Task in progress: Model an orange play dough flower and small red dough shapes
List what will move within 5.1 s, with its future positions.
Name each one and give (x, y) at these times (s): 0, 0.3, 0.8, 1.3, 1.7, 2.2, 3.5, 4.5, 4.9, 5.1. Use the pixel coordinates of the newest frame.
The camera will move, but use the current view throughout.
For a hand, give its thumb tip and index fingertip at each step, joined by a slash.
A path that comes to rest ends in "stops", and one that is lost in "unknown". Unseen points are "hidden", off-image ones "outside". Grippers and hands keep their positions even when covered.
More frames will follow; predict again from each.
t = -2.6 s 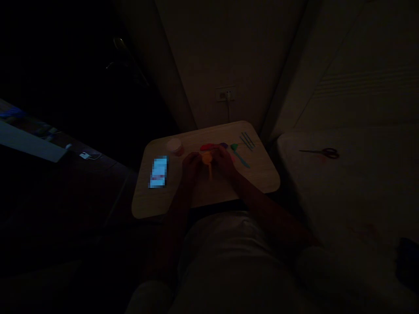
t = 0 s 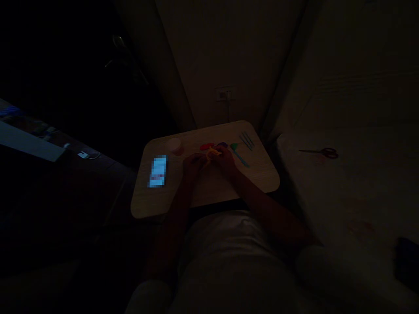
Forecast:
orange play dough flower: (211, 155) (211, 155) (208, 159) (206, 158) (206, 161) (208, 166) (208, 164) (195, 159) (195, 160) (190, 159)
small pinkish-red dough piece: (232, 158) (232, 158) (232, 158) (232, 158) hidden hidden (220, 164) (217, 164) (209, 161) (208, 163)
left hand: (207, 157)/(205, 158) (207, 157)/(206, 158) (205, 157)/(201, 153) (203, 159)/(198, 153) (200, 161)/(199, 159) (211, 170)/(209, 161) (201, 165)/(202, 157) (193, 162)/(194, 153) (189, 162)/(191, 158) (193, 156)/(198, 149)
right hand: (209, 154)/(214, 151) (208, 154)/(213, 152) (209, 152)/(210, 151) (209, 155)/(212, 152) (210, 157)/(211, 156) (230, 160)/(228, 155) (221, 165)/(219, 163) (219, 164)/(217, 161) (212, 163)/(210, 160) (215, 163)/(211, 155)

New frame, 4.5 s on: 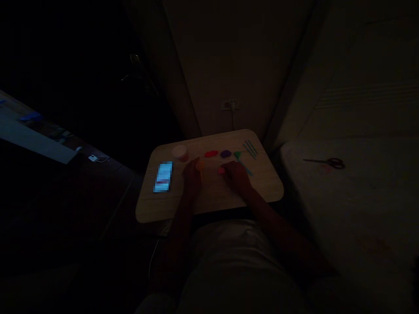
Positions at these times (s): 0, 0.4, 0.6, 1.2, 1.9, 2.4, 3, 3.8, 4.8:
red play dough lump: (211, 154) (211, 154) (211, 154) (209, 151) (217, 166) (218, 164) (215, 164) (214, 167) (210, 163)
small pinkish-red dough piece: (221, 171) (214, 168) stops
left hand: (198, 168)/(199, 159) (194, 168)/(196, 164) (198, 162)/(203, 157) (208, 152)/(210, 148) (215, 165)/(219, 165) (214, 166)/(213, 163) (216, 169)/(216, 160) (217, 168)/(216, 168) (212, 163)/(213, 161)
right hand: (223, 171)/(221, 169) (216, 170)/(214, 167) (219, 170)/(216, 162) (225, 165)/(224, 160) (220, 166)/(222, 168) (222, 161)/(222, 163) (217, 168)/(217, 161) (216, 171)/(215, 166) (220, 164)/(217, 163)

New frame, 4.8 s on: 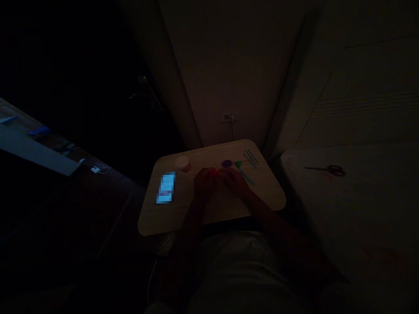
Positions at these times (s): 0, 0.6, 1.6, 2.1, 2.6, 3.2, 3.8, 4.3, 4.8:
red play dough lump: (213, 173) (217, 162) (214, 159) (212, 159) (215, 159) (217, 164) (225, 169) (231, 168) hidden
left hand: (215, 173)/(216, 171) (217, 165)/(220, 165) (214, 160)/(215, 158) (213, 160)/(214, 158) (217, 161)/(216, 160) (219, 165)/(218, 162) (222, 167)/(222, 172) (216, 173)/(219, 174) (237, 190)/(240, 192)

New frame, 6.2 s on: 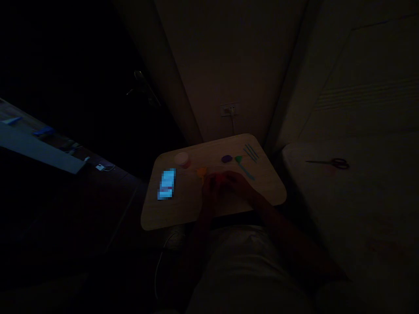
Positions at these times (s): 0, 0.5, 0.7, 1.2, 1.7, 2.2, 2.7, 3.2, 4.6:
red play dough lump: (219, 178) (224, 181) (221, 181) (216, 181) (215, 179) (215, 177) (217, 179) (220, 180) (220, 186)
left hand: (220, 179)/(218, 176) (226, 183)/(224, 176) (220, 181)/(221, 179) (220, 181)/(219, 186) (211, 178)/(213, 178) (219, 180)/(216, 174) (221, 181)/(223, 182) (217, 179)/(222, 183) (222, 181)/(227, 192)
right hand: (220, 180)/(219, 180) (225, 174)/(223, 182) (220, 184)/(218, 183) (220, 183)/(221, 192) (222, 182)/(219, 181) (221, 182)/(220, 181) (220, 185)/(220, 181) (221, 182)/(219, 180) (223, 179)/(225, 189)

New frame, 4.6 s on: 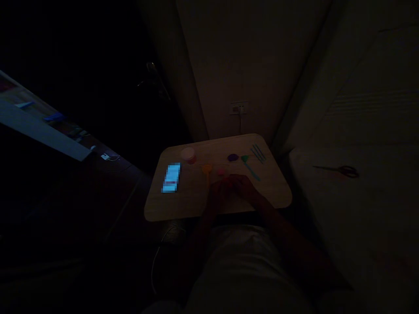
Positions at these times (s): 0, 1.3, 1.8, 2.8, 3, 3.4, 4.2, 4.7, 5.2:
left hand: (227, 179)/(230, 190) (228, 181)/(233, 183) (226, 179)/(230, 183) (228, 180)/(229, 180) (227, 179)/(229, 184) (225, 178)/(227, 188) (230, 186)/(229, 189) (230, 181)/(228, 186) (231, 183)/(231, 190)
right hand: (228, 177)/(229, 187) (225, 184)/(231, 189) (228, 178)/(231, 185) (226, 181)/(224, 186) (226, 182)/(225, 188) (228, 179)/(226, 183) (222, 188)/(227, 189) (228, 178)/(230, 184) (227, 183)/(226, 182)

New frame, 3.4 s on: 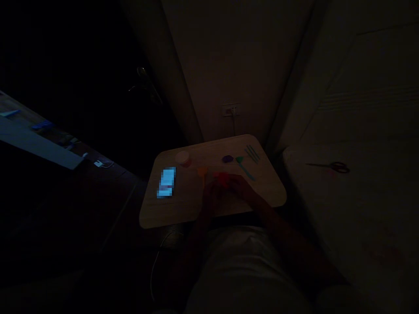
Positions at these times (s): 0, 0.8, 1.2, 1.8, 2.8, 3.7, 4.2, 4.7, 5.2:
left hand: (220, 180)/(223, 190) (226, 188)/(225, 191) (226, 183)/(224, 188) (227, 184)/(227, 192) (229, 190)/(223, 195) (230, 189)/(223, 190) (224, 182)/(222, 187) stops
right hand: (224, 180)/(222, 185) (219, 190)/(224, 191) (224, 180)/(226, 186) (223, 185)/(222, 184) (226, 177)/(228, 184) (224, 183)/(227, 188) stops

